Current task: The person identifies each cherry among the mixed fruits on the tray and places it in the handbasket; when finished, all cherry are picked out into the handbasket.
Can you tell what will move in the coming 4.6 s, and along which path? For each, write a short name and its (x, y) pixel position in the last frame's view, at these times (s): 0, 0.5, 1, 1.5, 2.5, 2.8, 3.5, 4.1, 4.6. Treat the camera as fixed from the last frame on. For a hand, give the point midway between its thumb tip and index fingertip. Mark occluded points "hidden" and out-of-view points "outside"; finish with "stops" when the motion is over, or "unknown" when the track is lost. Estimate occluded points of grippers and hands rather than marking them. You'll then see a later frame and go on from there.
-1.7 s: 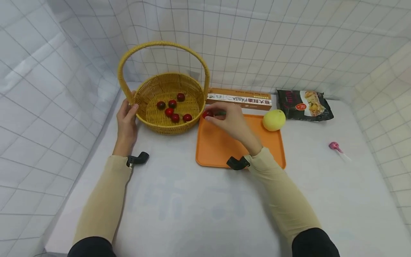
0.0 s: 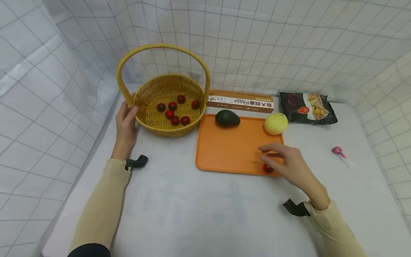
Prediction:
red cherry with stem: (268, 168) (268, 168) (268, 167) (264, 164) (210, 122) (190, 112) (154, 121) stops
right hand: (254, 154) (260, 159) (259, 166) (254, 164) (202, 124) (182, 112) (163, 105) (197, 124) (233, 135)

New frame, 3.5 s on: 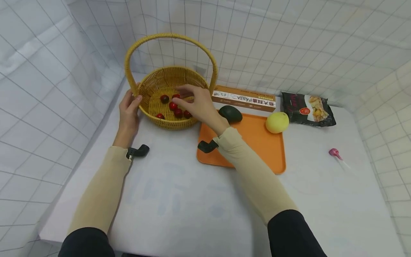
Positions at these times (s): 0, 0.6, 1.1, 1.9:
right hand: (169, 97) (201, 118) (236, 131) (269, 146)

